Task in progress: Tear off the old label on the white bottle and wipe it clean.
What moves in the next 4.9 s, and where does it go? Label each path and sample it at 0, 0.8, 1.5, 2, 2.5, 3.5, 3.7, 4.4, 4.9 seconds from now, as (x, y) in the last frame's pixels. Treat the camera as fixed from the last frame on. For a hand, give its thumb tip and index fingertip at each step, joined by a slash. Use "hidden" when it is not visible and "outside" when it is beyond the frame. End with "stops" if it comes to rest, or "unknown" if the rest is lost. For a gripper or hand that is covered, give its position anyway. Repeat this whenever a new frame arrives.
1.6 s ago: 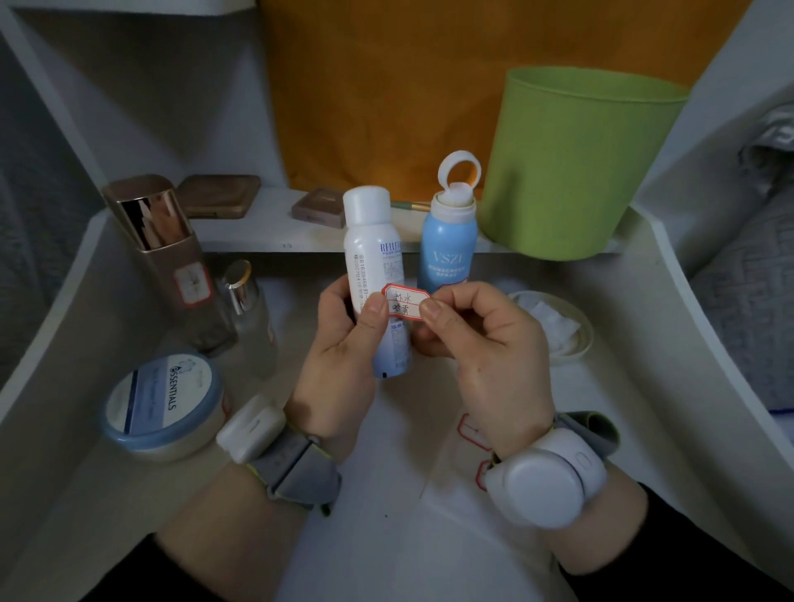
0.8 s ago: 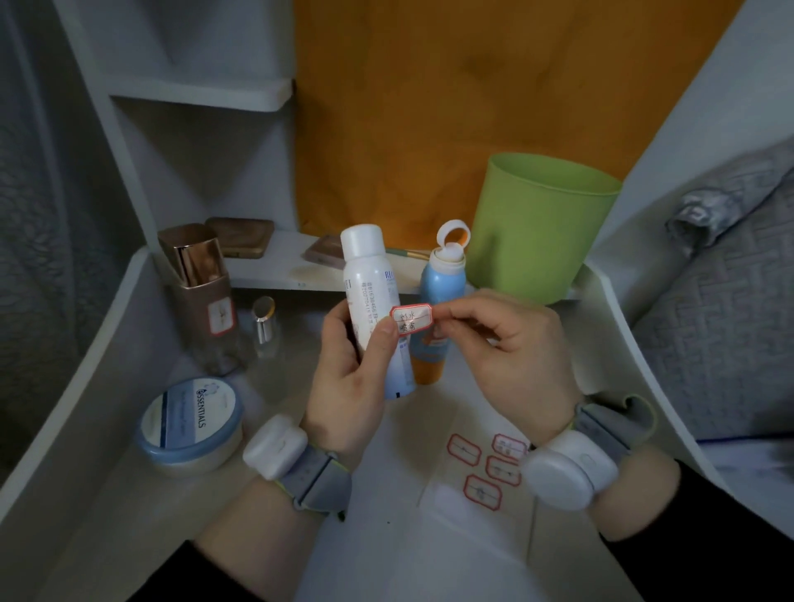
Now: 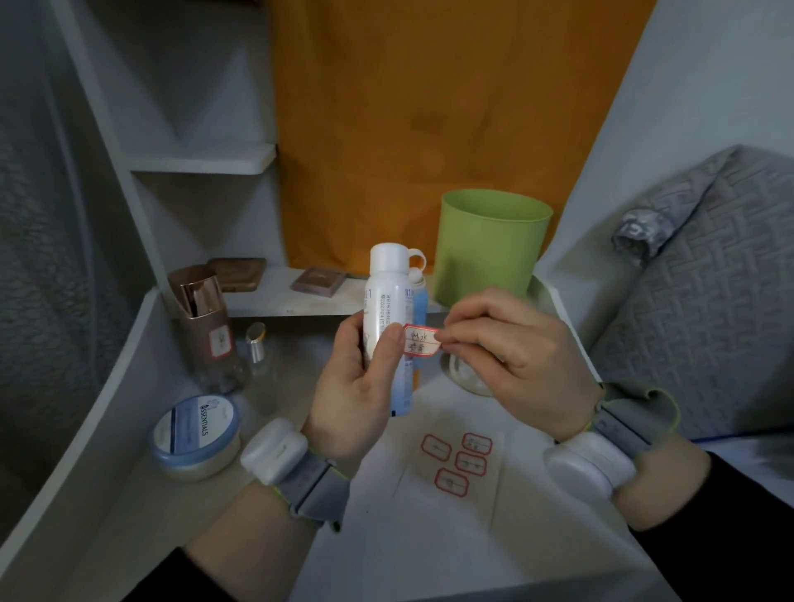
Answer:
white spray bottle: (388, 325) (420, 300) (450, 293) (445, 298) (440, 303) (380, 357) (361, 363) stops
old red-bordered spray label: (421, 340) (523, 255) (517, 214) hidden hidden hidden hidden hidden hidden
left hand: (400, 324)/(392, 306) (426, 289)/(410, 276) (454, 281)/(439, 272) (446, 288)/(434, 277) (441, 293)/(431, 283) (384, 353)/(370, 334) (369, 368)/(349, 342) (373, 376)/(346, 340) (381, 405)/(363, 395)
right hand: (450, 329)/(441, 325) (547, 255)/(548, 257) (526, 203)/(518, 201) (524, 213)/(499, 217) (508, 218)/(499, 218) (471, 332)/(455, 318) (449, 377)/(436, 364) (451, 422)/(423, 398) (454, 389)/(442, 378)

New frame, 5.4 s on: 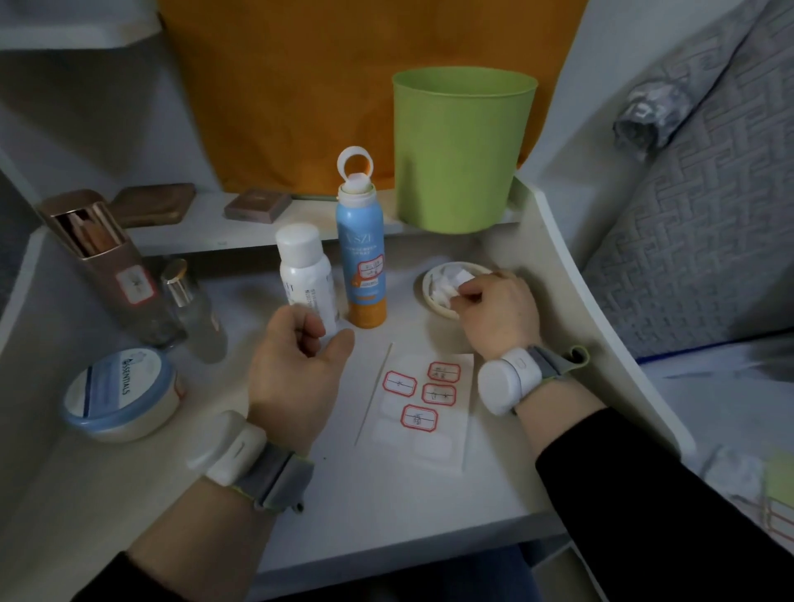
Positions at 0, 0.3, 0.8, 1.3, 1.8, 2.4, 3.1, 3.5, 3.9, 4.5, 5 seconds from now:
white spray bottle: (309, 288) (309, 287) (308, 287) (325, 297) (332, 302) (329, 295) (322, 297) (313, 299) (307, 290) (317, 295) (316, 294)
small white wipe: (449, 284) (445, 270) (354, 286) (339, 312) (334, 303) (345, 292) (321, 336) (397, 286) (429, 325) (421, 333) (421, 333)
left hand: (349, 330)/(323, 335) (339, 320)/(293, 315) (320, 282)/(306, 274) (300, 287)/(332, 284) (311, 288)/(349, 293) (295, 293)/(355, 292) (298, 278)/(338, 310) (296, 286)/(323, 281) (308, 294)/(289, 263) (319, 313)/(289, 276) (387, 376)/(366, 365)
right hand: (459, 297)/(457, 297) (463, 275)/(461, 277) (376, 287)/(370, 273) (353, 311)/(347, 303) (348, 298)/(340, 292) (355, 295)/(345, 284) (337, 331)/(328, 327) (411, 281)/(404, 278) (448, 309)/(431, 305) (445, 363)/(426, 346) (459, 372)/(421, 352)

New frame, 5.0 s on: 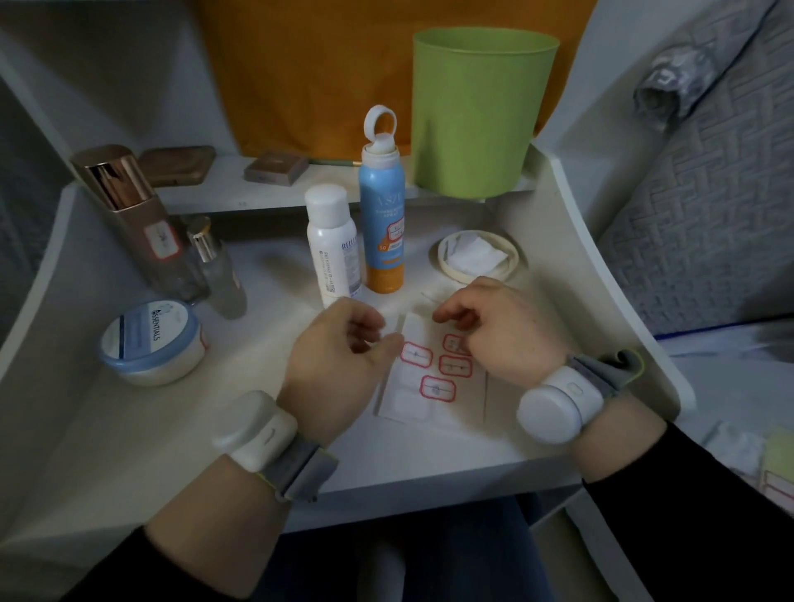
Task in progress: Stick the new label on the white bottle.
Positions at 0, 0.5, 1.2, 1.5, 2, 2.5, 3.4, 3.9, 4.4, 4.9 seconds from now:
sheet of labels: (437, 376) (441, 394) (451, 373) (450, 371) (438, 371) (437, 373) (436, 373) (441, 377) (436, 372) (435, 370)
new red-bordered label: (455, 344) (447, 335) (434, 322) (436, 320) (434, 321) (431, 326) (429, 327) (426, 332) stops
left hand: (401, 332)/(382, 322) (439, 350)/(424, 294) (427, 301)/(419, 324) (429, 301)/(428, 307) (434, 297)/(435, 291) (435, 306)/(432, 293) (437, 309)/(432, 292) (427, 308)/(421, 286) (420, 298)/(415, 281) (422, 306)/(414, 283)
right hand: (469, 333)/(433, 313) (467, 339)/(439, 314) (442, 313)/(436, 294) (446, 311)/(440, 288) (444, 312)/(442, 297) (448, 311)/(447, 307) (456, 308)/(454, 311) (446, 311)/(445, 317) (438, 313)/(442, 304) (444, 318)/(443, 321)

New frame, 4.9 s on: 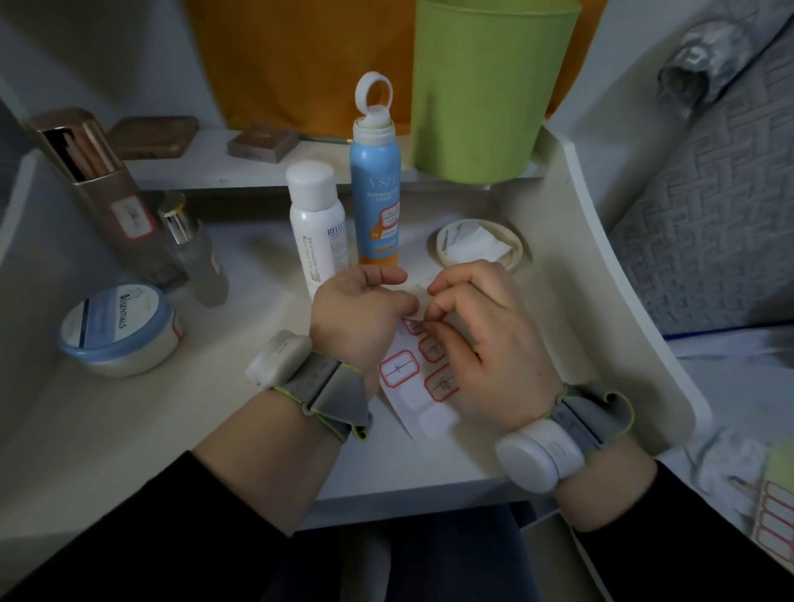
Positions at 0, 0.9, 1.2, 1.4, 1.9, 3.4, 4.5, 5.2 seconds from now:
white spray bottle: (319, 231) (319, 231) (319, 231) (319, 230) (295, 209) (295, 222) (291, 212) (308, 217)
sheet of labels: (427, 370) (420, 385) stops
new red-bordered label: (414, 325) (416, 285) (369, 230) (337, 207) (330, 203) (297, 227) (319, 214) (321, 224)
left hand: (415, 301)/(407, 275) (389, 283)/(379, 297) (359, 286)/(285, 254) (383, 273)/(311, 226) (343, 215)/(312, 213) (261, 199)/(315, 209) (305, 206)/(328, 205) (298, 212)/(323, 188)
right hand: (438, 315)/(437, 319) (408, 276)/(433, 278) (355, 225)/(385, 226) (329, 200)/(355, 201) (329, 202)/(352, 208) (299, 223)/(318, 226) (314, 215)/(319, 216) (329, 197)/(337, 192)

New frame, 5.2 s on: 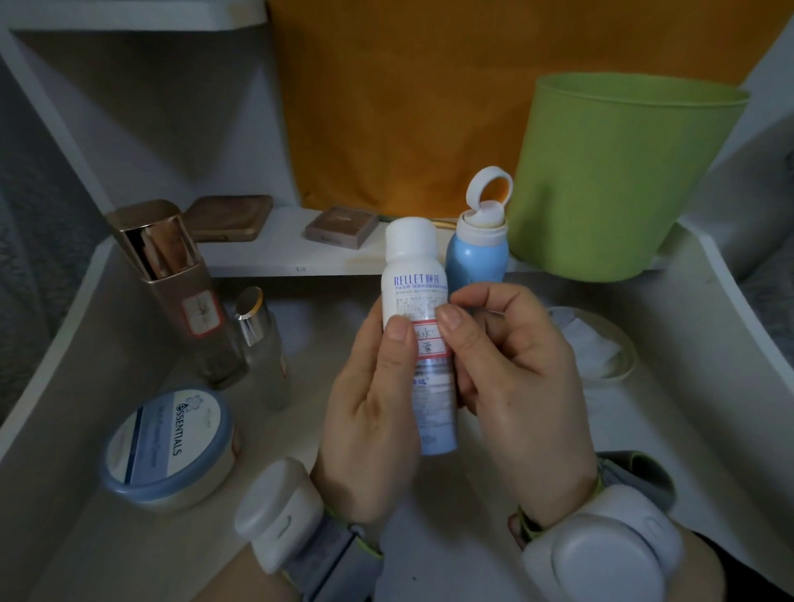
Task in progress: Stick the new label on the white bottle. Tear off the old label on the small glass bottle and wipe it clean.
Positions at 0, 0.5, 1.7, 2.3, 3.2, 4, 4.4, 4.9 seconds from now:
white spray bottle: (418, 335) (405, 326) (409, 329) (383, 313) (402, 329) (402, 338) stops
new red-bordered label: (427, 339) (406, 330) (408, 338) (398, 330) (409, 354) (409, 356) (409, 356) hidden
small frosted glass bottle: (263, 349) (263, 349) (263, 349) (263, 349) (263, 349) (263, 349) (276, 344) (345, 362)
left hand: (403, 326)/(421, 289) (372, 308)/(400, 294) (363, 308)/(408, 315) (427, 369)/(369, 293) (413, 374)/(373, 308) (299, 345)/(225, 284) (290, 338)/(261, 320) (305, 356)/(348, 323)
right hand: (445, 312)/(449, 303) (430, 331)/(440, 288) (442, 314)/(419, 293) (477, 295)/(462, 320) (450, 316)/(451, 353) (443, 335)/(454, 371) (429, 345)/(440, 375) (416, 372)/(415, 365)

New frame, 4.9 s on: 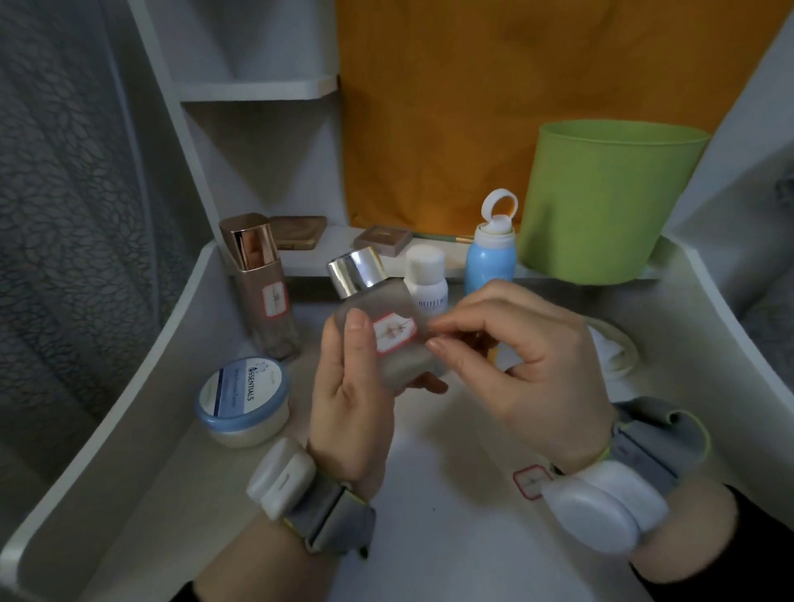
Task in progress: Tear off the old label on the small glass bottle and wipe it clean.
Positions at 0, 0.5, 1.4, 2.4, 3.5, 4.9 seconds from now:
small frosted glass bottle: (386, 321) (407, 336) (403, 342) (406, 342) (406, 340) (446, 268)
old red-bordered perfume label: (393, 331) (422, 343) (419, 345) (423, 348) (422, 349) (467, 292)
left hand: (358, 315)/(387, 302) (383, 337)/(415, 309) (393, 333)/(422, 313) (393, 336)/(417, 304) (398, 334)/(409, 305) (425, 275)/(444, 246)
right hand: (438, 329)/(437, 325) (426, 349)/(425, 349) (433, 342)/(437, 320) (439, 337)/(437, 333) (434, 345)/(436, 353) (495, 282)/(497, 293)

